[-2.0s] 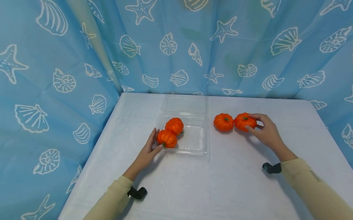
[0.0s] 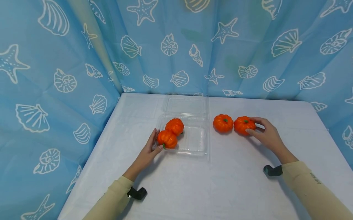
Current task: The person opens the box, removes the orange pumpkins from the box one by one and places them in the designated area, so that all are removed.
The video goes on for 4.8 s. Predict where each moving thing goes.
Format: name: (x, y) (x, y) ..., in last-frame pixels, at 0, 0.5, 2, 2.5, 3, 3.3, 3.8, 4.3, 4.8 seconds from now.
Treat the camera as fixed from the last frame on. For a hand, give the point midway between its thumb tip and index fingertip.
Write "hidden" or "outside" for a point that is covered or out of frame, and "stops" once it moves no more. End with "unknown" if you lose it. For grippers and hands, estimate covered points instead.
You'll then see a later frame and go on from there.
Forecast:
right hand: (248, 123) (247, 120) (222, 119) (208, 117) (196, 114) (188, 116) (176, 124) (171, 134) (168, 139)

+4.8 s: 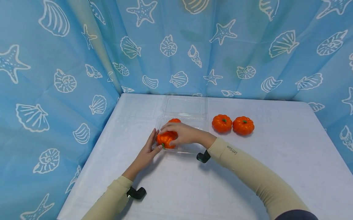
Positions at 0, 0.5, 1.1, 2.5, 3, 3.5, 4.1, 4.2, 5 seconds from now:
orange toy pumpkin: (167, 139) (167, 139) (169, 139) (176, 131) (182, 129) (188, 127) (199, 126) (200, 126) (222, 131)
right hand: (168, 138) (169, 140) (170, 140) (181, 130) (186, 127) (194, 126) (206, 124) (207, 124) (228, 131)

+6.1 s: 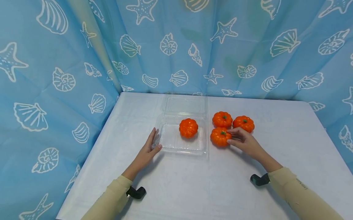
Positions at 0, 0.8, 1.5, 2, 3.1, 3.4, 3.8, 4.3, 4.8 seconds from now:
orange toy pumpkin: (189, 128) (189, 128) (189, 128) (189, 128) (184, 131) (183, 134) (185, 134) (184, 134) (180, 134)
right hand: (228, 136) (229, 135) (222, 123) (205, 119) (185, 127) (184, 131) (185, 129) (185, 128) (184, 132)

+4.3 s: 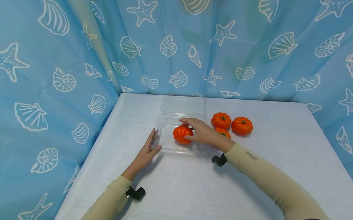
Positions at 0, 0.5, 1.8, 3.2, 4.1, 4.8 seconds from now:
orange toy pumpkin: (183, 134) (180, 134) (180, 137) (180, 137) (183, 133) (191, 130)
right hand: (185, 129) (183, 132) (185, 133) (183, 136) (185, 132) (193, 129)

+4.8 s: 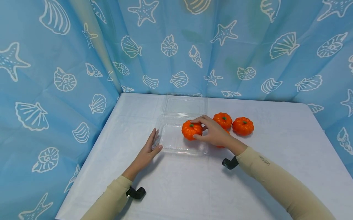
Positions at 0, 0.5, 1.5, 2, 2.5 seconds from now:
orange toy pumpkin: (192, 130) (200, 127) (224, 127) (237, 130) (244, 139)
right hand: (194, 129) (201, 127) (225, 126) (238, 128) (245, 137)

